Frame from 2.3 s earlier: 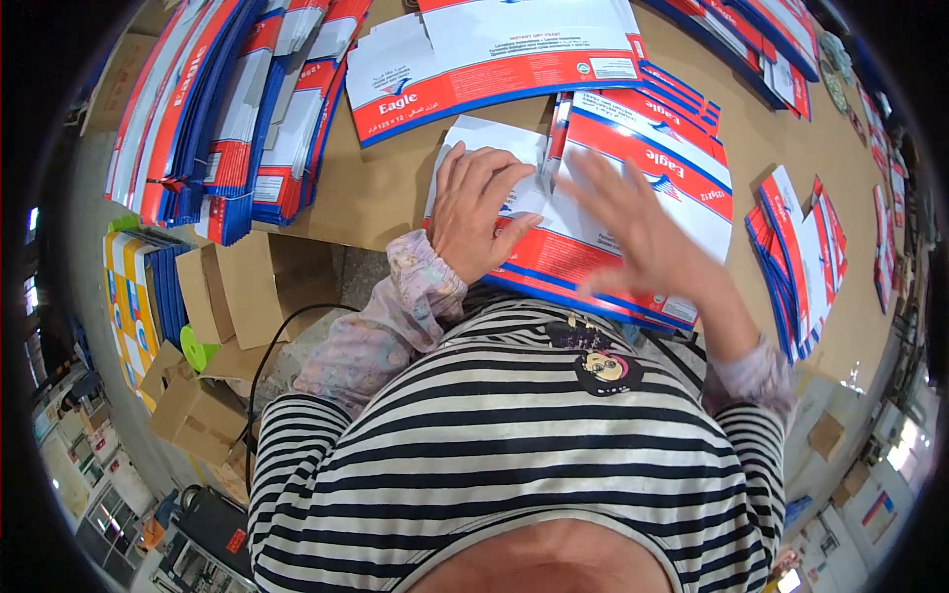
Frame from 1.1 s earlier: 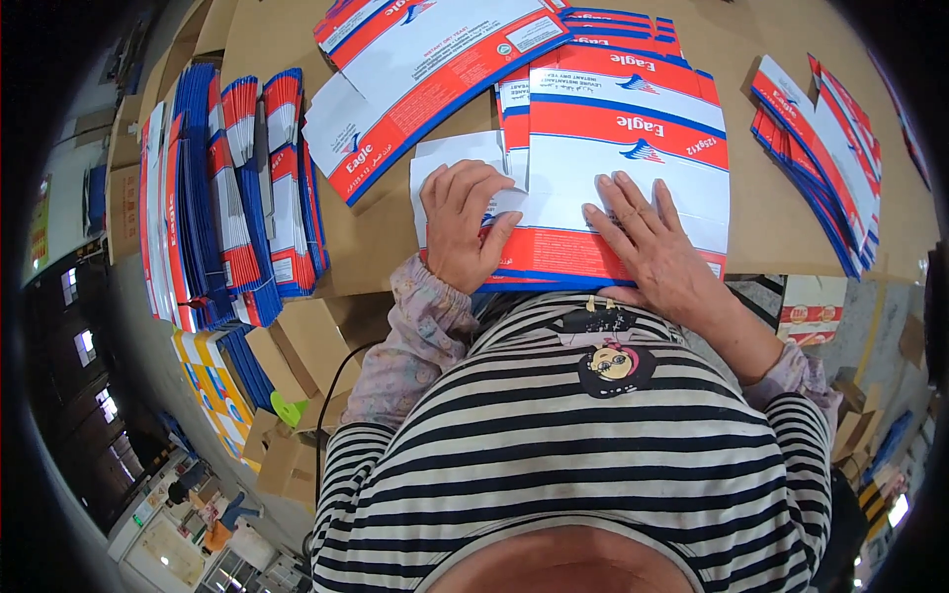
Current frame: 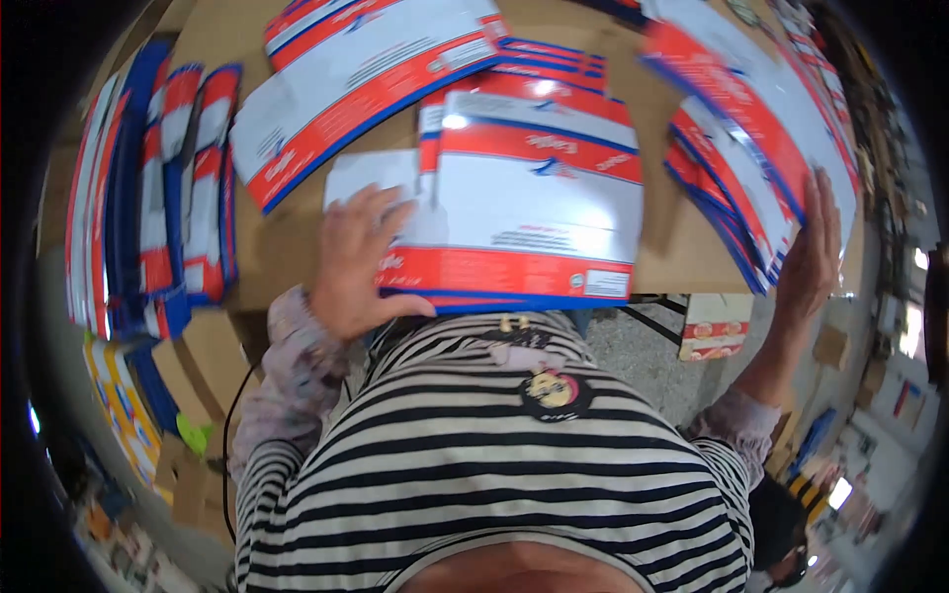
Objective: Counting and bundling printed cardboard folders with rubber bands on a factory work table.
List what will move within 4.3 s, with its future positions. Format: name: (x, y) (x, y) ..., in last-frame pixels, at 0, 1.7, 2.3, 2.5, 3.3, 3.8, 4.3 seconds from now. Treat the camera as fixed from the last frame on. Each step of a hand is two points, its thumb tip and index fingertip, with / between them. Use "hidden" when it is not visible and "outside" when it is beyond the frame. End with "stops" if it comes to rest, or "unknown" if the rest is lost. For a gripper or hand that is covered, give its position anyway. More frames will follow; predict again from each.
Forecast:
red, white and blue Eagle cardboard folder: (771, 111) (739, 170) (739, 170) hidden hidden hidden hidden
red, white and blue Eagle cardboard folder: (512, 205) (507, 171) (769, 109) (737, 163) (735, 155) stops
left hand: (415, 286)/(400, 203) (422, 265)/(354, 172) (431, 255)/(397, 193) (424, 243)/(400, 191) (401, 234)/(388, 219) (389, 223)/(384, 217) (411, 196)/(404, 189)
right hand: (801, 214)/(801, 172) (596, 239)/(572, 190) (791, 199)/(800, 162) (718, 206)/(735, 182) (527, 296)/(514, 217) (529, 288)/(515, 212) (530, 280)/(507, 224)

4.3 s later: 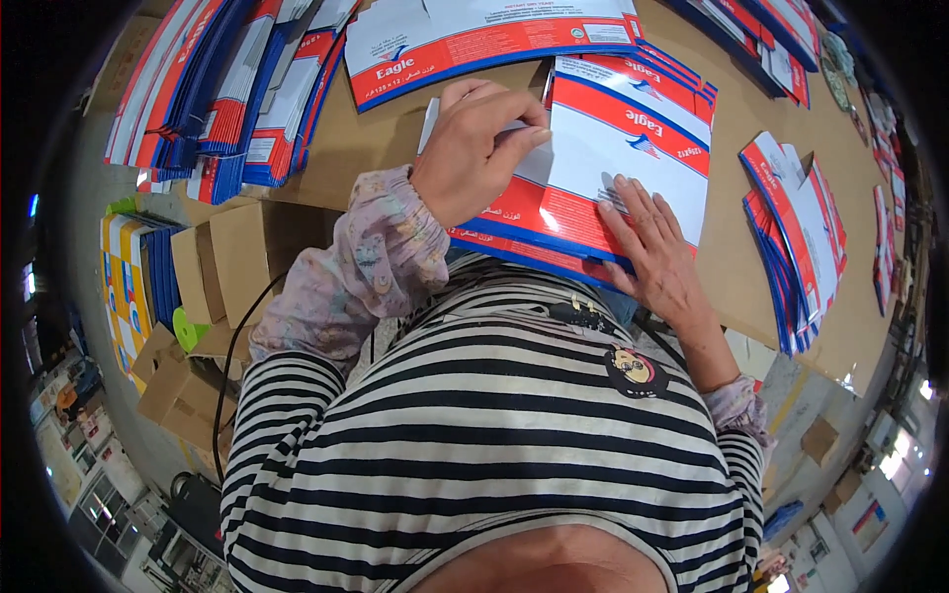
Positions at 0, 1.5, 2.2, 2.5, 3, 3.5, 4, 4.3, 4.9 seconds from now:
red, white and blue Eagle cardboard folder: (601, 170) (519, 59) stops
red, white and blue Eagle cardboard folder: hidden (586, 176) (578, 187) (615, 187) outside (499, 3) stops
red, white and blue Eagle cardboard folder: hidden hidden hidden hidden (620, 193) (620, 193) (627, 179) (614, 174) (603, 166)
left hand: (536, 134)/(532, 125) (501, 246)/(519, 130) (510, 179)/(500, 156) (568, 198)/(565, 177) (449, 149)/(429, 93) (496, 263)/(519, 145) (493, 241)/(513, 118) (490, 237)/(517, 118) (494, 227)/(527, 125)
right hand: (603, 262)/(603, 200) (585, 276)/(598, 184) (577, 272)/(599, 194) (625, 261)/(628, 225) (553, 33)/outside (553, 247)/(549, 138) (567, 254)/(594, 185) (564, 253)/(600, 188) (567, 250)/(603, 186)

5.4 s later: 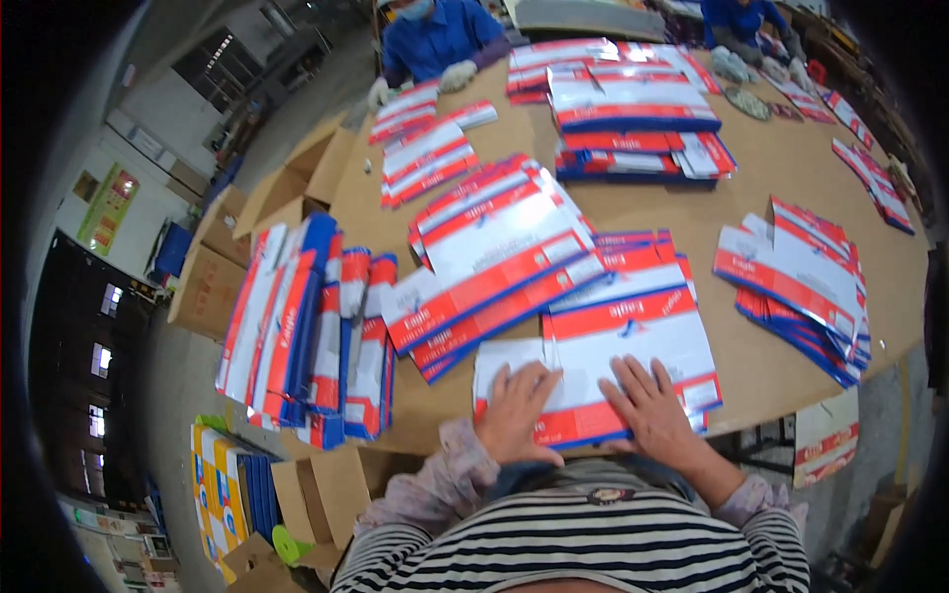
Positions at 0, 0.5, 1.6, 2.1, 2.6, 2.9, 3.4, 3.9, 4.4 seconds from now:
right hand: (605, 446)/(605, 381) (661, 441)/(658, 385) (668, 441)/(665, 386) stops

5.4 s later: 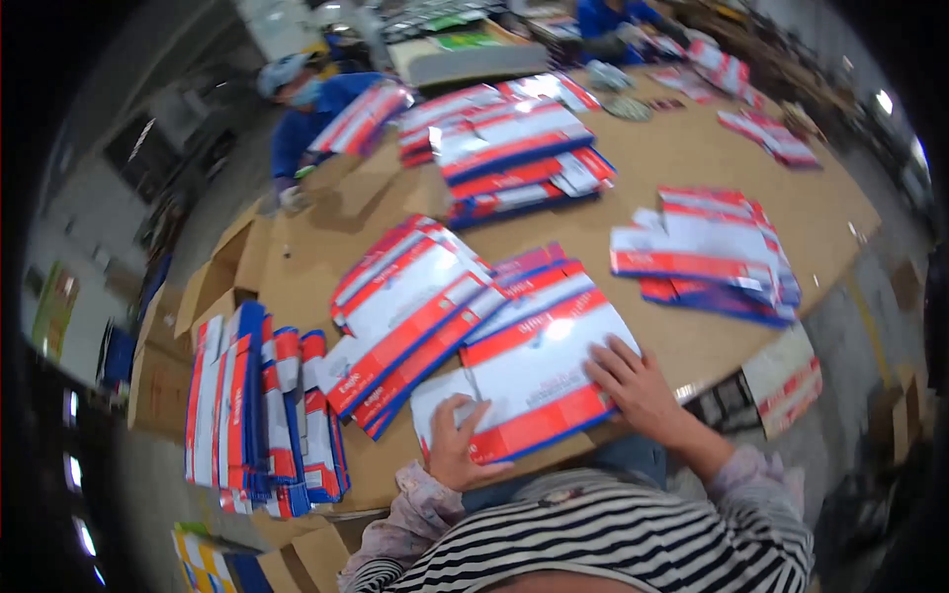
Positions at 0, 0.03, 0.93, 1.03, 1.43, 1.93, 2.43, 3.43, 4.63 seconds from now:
red, white and blue Eagle cardboard folder: (534, 374) (531, 374) (714, 177) (709, 232) (692, 244) stops
red, white and blue Eagle cardboard folder: hidden hidden (539, 376) (539, 376) (539, 376) (545, 378) (539, 367) (404, 321) (404, 321)
left hand: (509, 463)/(489, 404) (507, 464)/(486, 406) (502, 438)/(468, 396) (507, 436)/(472, 394) (491, 414)/(465, 387) (487, 412)/(472, 389) (457, 395)/(450, 383) (483, 408)/(474, 388) (466, 389)/(461, 382)
right hand: (610, 413)/(590, 364) (607, 411)/(585, 363) (741, 224)/(724, 195) (715, 287)/(712, 256) (624, 377)/(603, 310) (582, 451)/(551, 391) (594, 405)/(557, 379) (612, 432)/(574, 366) (574, 430)/(533, 419)

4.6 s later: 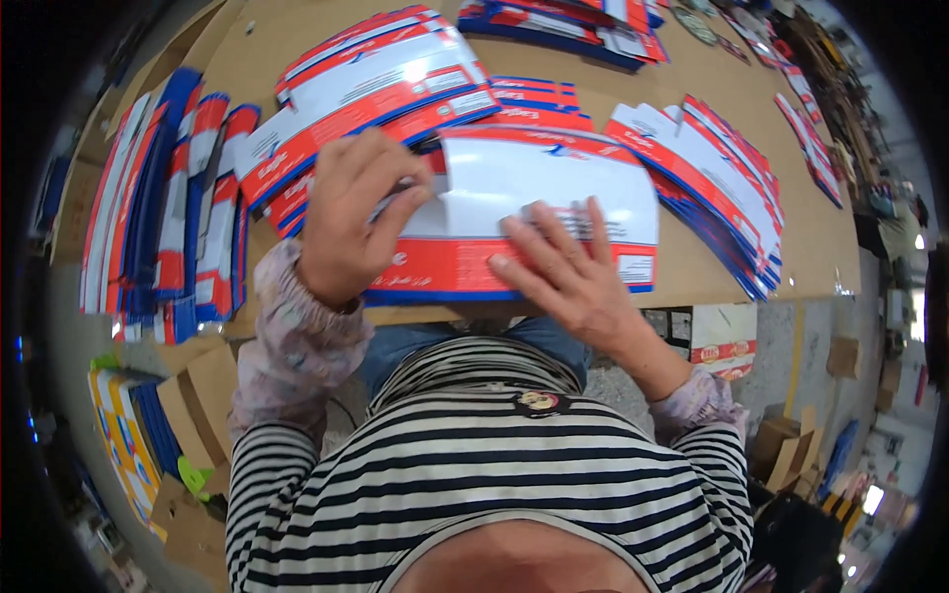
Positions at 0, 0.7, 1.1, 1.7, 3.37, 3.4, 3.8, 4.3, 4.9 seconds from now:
red, white and blue Eagle cardboard folder: (519, 215) (454, 85) (366, 102) (372, 95) stops
red, white and blue Eagle cardboard folder: hidden (500, 213) (500, 213) (500, 213) (500, 213) (500, 213) (500, 213) (511, 204) (531, 189)
left hand: (421, 195)/(418, 183) (347, 225)/(318, 205) (424, 314)/(399, 233) (436, 310)/(418, 217) (451, 303)/(427, 207) (450, 302)/(428, 206) (450, 302)/(430, 214) (454, 289)/(443, 223) (450, 272)/(435, 195)
right hand: (531, 291)/(491, 262) (509, 131)/(448, 104) (377, 154)/(365, 95) (570, 161)/(587, 127) (491, 304)/(485, 236) (489, 303)/(484, 235) (487, 302)/(485, 234) (503, 275)/(487, 228) (554, 238)/(517, 201)

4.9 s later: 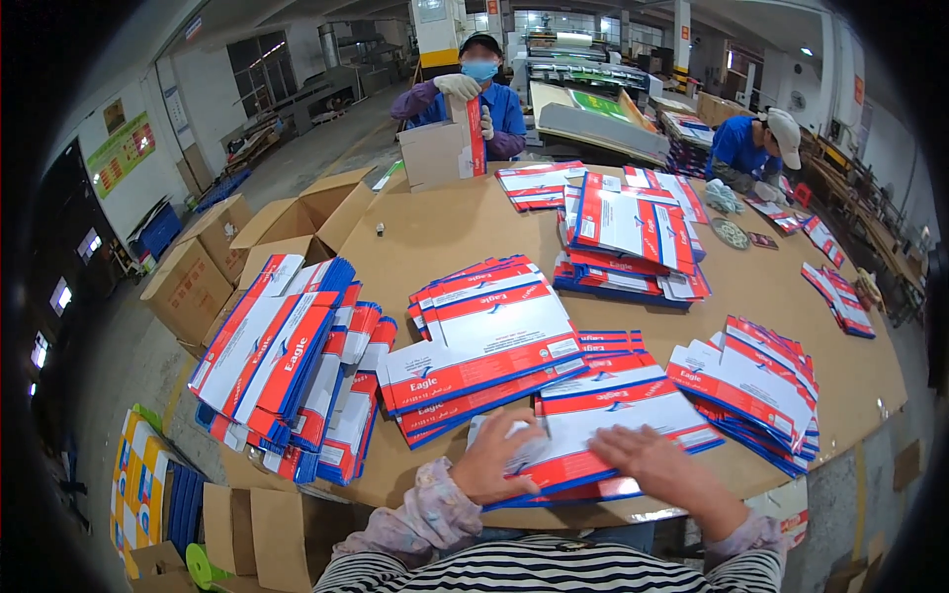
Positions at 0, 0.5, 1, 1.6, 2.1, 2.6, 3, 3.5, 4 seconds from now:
red, white and blue Eagle cardboard folder: (605, 430) (520, 280) (481, 342) stops
left hand: (545, 492)/(537, 435) (523, 492)/(507, 450) (512, 517)/(502, 460) (489, 509)/(491, 477) (487, 511)/(492, 477) (486, 510)/(491, 475) (492, 506)/(493, 472) (506, 516)/(501, 460) (512, 518)/(503, 453)
right hand: (621, 467)/(596, 441) (558, 323)/(524, 292) (488, 402)/(491, 347) (482, 421)/(481, 363) (487, 422)/(479, 367) (484, 421)/(478, 366) (486, 419)/(480, 363) (486, 408)/(483, 356) (555, 487)/(549, 415)

